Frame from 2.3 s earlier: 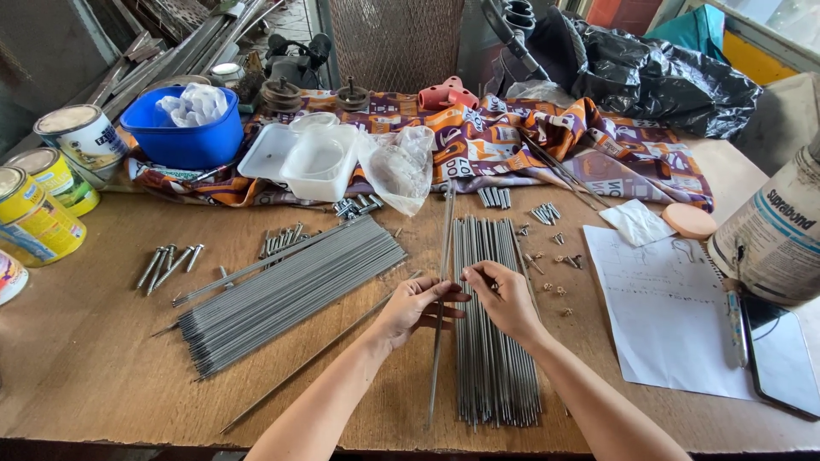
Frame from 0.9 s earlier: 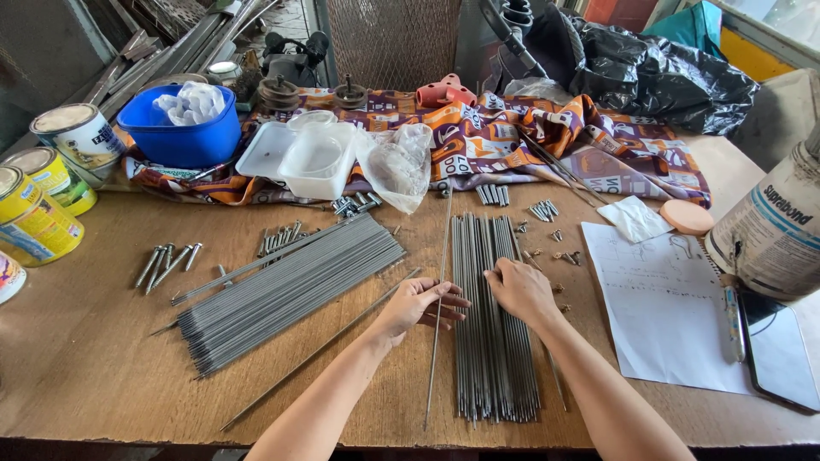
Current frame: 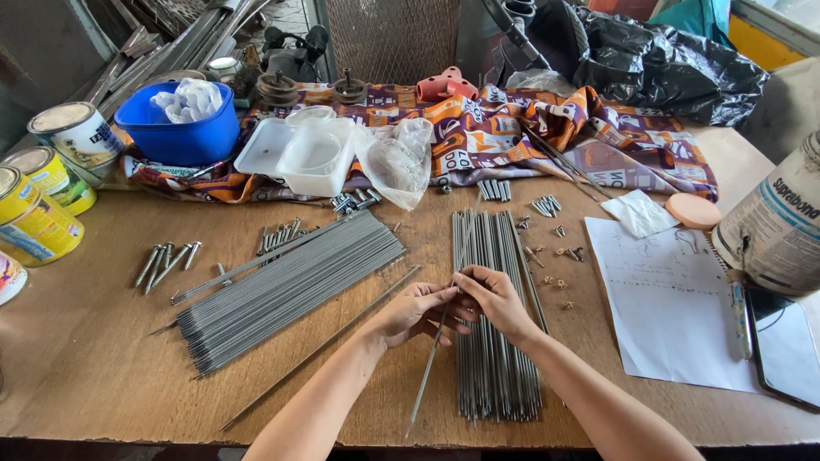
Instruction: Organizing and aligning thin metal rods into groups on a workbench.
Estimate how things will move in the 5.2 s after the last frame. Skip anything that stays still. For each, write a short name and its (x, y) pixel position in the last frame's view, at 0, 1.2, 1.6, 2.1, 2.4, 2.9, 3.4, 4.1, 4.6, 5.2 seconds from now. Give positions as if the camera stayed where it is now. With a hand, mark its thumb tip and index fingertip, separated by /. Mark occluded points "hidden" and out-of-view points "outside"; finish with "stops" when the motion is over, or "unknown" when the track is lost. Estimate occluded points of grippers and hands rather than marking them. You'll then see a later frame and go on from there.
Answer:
thin metal rod: (442, 320) (504, 311) hidden hidden hidden hidden hidden hidden hidden hidden
thin metal rod: (327, 344) (327, 344) (327, 344) (329, 343) (372, 307) (462, 302) (501, 303) (487, 299) (487, 301) (498, 311)
left hand: (456, 288)/(470, 302) (420, 283)/(418, 277) (403, 288)/(401, 281) (330, 346)/(342, 328) (372, 313)/(378, 294) (453, 314)/(453, 280) (318, 322)/(326, 298) (304, 321)/(300, 306) (310, 317)/(300, 298) (305, 324)/(304, 304)
right hand: (456, 276)/(450, 292) (497, 271)/(505, 281) (493, 272)/(505, 284) (478, 272)/(492, 281) (440, 314)/(439, 326) (457, 287)/(458, 305) (497, 269)/(503, 287) (491, 268)/(500, 280) (487, 270)/(495, 278) (484, 283)/(494, 292)

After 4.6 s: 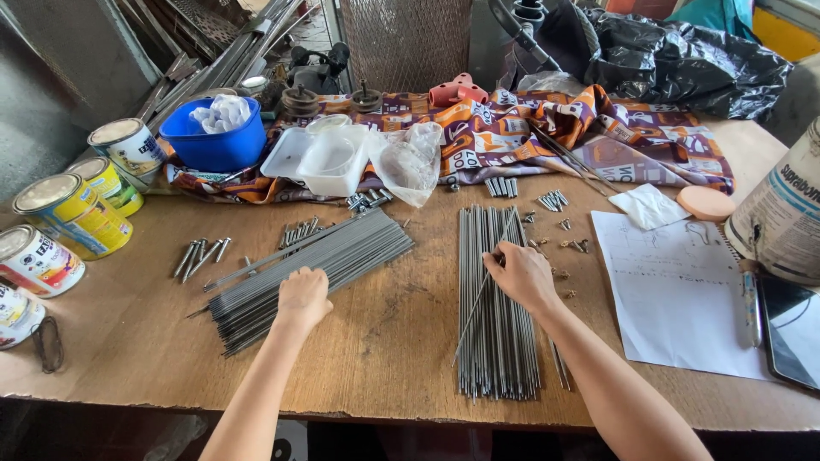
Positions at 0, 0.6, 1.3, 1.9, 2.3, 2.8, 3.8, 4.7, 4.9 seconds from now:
thin metal rod: hidden (321, 295) (364, 262) (447, 296) (507, 292) (501, 297) hidden hidden hidden
thin metal rod: hidden (321, 297) (361, 266) (443, 296) (430, 285) (430, 285) (448, 297) (494, 295) (498, 294)
left hand: (326, 306)/(317, 289) (320, 310)/(320, 293) (375, 254)/(388, 273) (451, 266)/(471, 294) (436, 259)/(461, 280) (435, 259)/(460, 280) (459, 283)/(461, 314) (368, 281)/(358, 268) (369, 282)/(353, 266)
right hand: (487, 258)/(496, 266) (486, 271)/(496, 280) (468, 260)/(468, 268) (451, 266)/(444, 278) (495, 252)/(503, 268) (490, 265)/(503, 278) (453, 266)/(455, 288) (484, 265)/(499, 279) (483, 266)/(496, 276)

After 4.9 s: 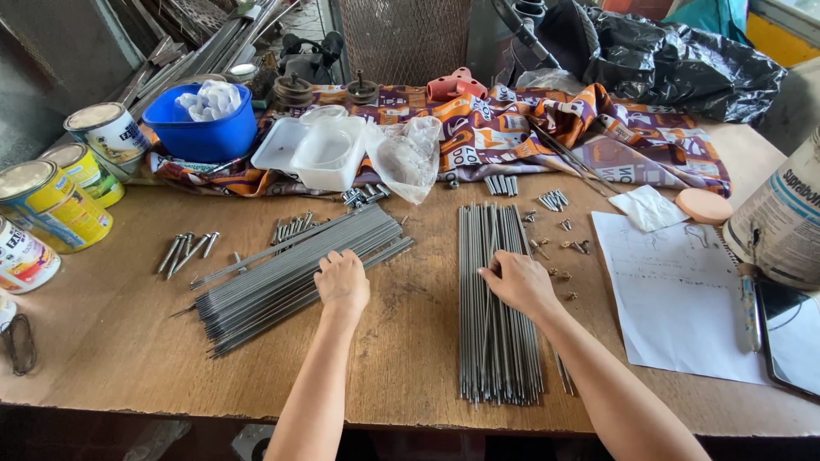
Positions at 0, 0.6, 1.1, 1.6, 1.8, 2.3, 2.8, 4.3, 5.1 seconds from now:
thin metal rod: hidden hidden hidden (313, 287) (316, 271) (424, 270) (535, 301) hidden hidden
thin metal rod: hidden hidden hidden (316, 289) (319, 275) (418, 277) (392, 252) (526, 293) (512, 300)
left hand: (364, 281)/(347, 266) (357, 282)/(348, 271) (353, 277)/(353, 272) (347, 263)/(348, 261) (349, 244)/(351, 243) (438, 276)/(443, 272) (414, 251)/(419, 242) (379, 262)/(378, 255) (360, 282)/(361, 273)
right hand: (484, 268)/(497, 279) (490, 271)/(500, 280) (497, 271)/(505, 279) (489, 276)/(501, 275) (488, 276)/(499, 272) (450, 276)/(445, 263) (527, 222)/(519, 236) (516, 227)/(508, 246) (489, 268)/(505, 286)

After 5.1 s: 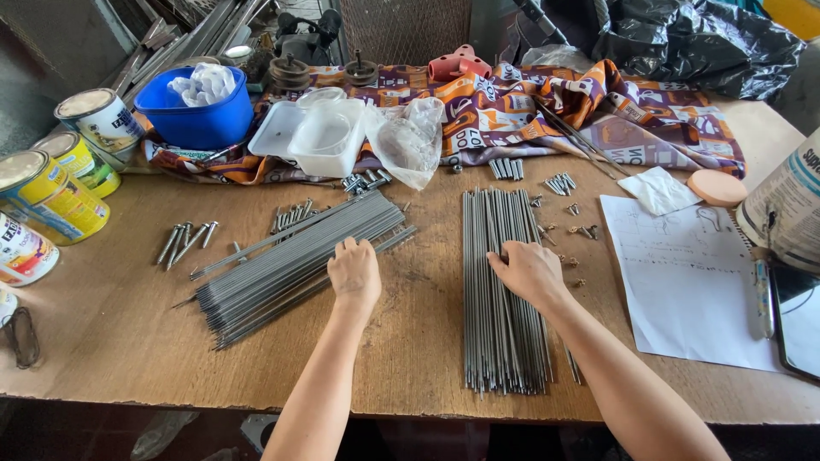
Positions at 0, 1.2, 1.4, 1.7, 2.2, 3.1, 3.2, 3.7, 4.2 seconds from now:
thin metal rod: (323, 282) (444, 278) (545, 286) (537, 287) hidden hidden hidden hidden hidden
thin metal rod: hidden hidden (319, 289) (319, 289) (322, 285) (389, 281) (393, 280) (441, 284) (552, 293)
left hand: (363, 271)/(364, 261) (402, 235)/(394, 221) (377, 266)/(370, 259) (372, 275)/(370, 268) (364, 273)/(363, 261) (432, 263)/(433, 260) (432, 264)/(436, 259) (436, 263)/(439, 248) (427, 271)/(428, 263)
right hand: (496, 255)/(512, 273) (507, 224)/(492, 232) (543, 202)/(535, 220) (517, 217)/(517, 226) (500, 248)/(502, 239) (451, 268)/(446, 272) (452, 264)/(445, 276) (498, 233)/(481, 243) (529, 210)/(526, 219)

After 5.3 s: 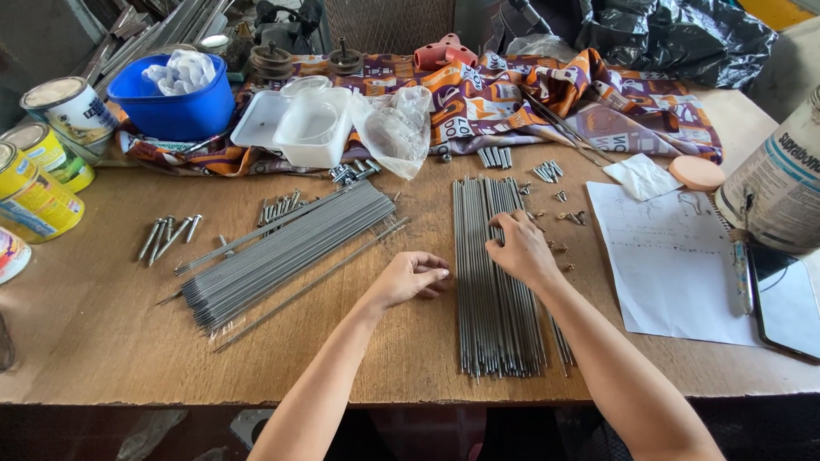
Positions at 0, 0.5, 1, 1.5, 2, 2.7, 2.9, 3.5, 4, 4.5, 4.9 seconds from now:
bundle of dark metal rods: (496, 277) (496, 277) (496, 277) (487, 274) (467, 268) (476, 263) (476, 260) (477, 261) (492, 269) stops
left hand: (446, 275)/(449, 265) (453, 277)/(455, 267) (449, 265)/(452, 258) (446, 256)/(448, 255) (450, 251)/(446, 250) (473, 252)/(469, 246) (473, 241)/(468, 236) (465, 235)/(463, 235) (443, 230)/(443, 225) (450, 228)/(449, 235) (467, 235)/(470, 230)
right hand: (495, 243)/(490, 225) (455, 244)/(475, 216) (552, 259)/(550, 249) (531, 229)/(527, 235) (487, 230)/(496, 230) (454, 235)/(477, 230) (464, 221)/(477, 219) (478, 223)/(480, 220) (468, 226)/(477, 228) (493, 230)/(501, 232) (478, 228)/(494, 230)

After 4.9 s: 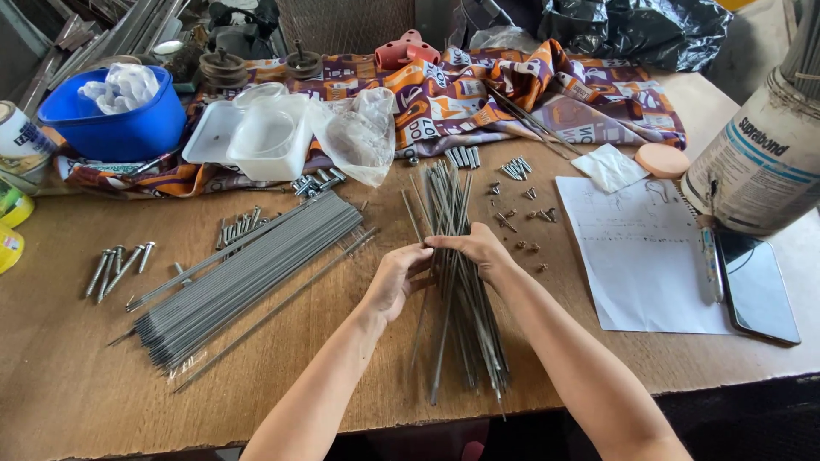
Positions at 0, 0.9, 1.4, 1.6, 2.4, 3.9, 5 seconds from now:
bundle of dark metal rods: (460, 274) (459, 264) (462, 265) (462, 263) (464, 259) (433, 252) (357, 222)
thin metal rod: hidden (415, 269) (415, 269) (412, 269) (426, 253) hidden hidden
left hand: (433, 250)/(437, 242) (420, 230)/(436, 226) (426, 239)/(407, 235) (420, 274)/(401, 265) (432, 259)/(430, 254) (407, 262)/(409, 258) (398, 211)/(401, 216)
right hand: (446, 239)/(464, 238) (452, 220)/(455, 226) (453, 222)/(460, 228) (453, 227)/(458, 230) (447, 211)/(466, 220) (562, 167)/(551, 180) (482, 205)/(468, 205)

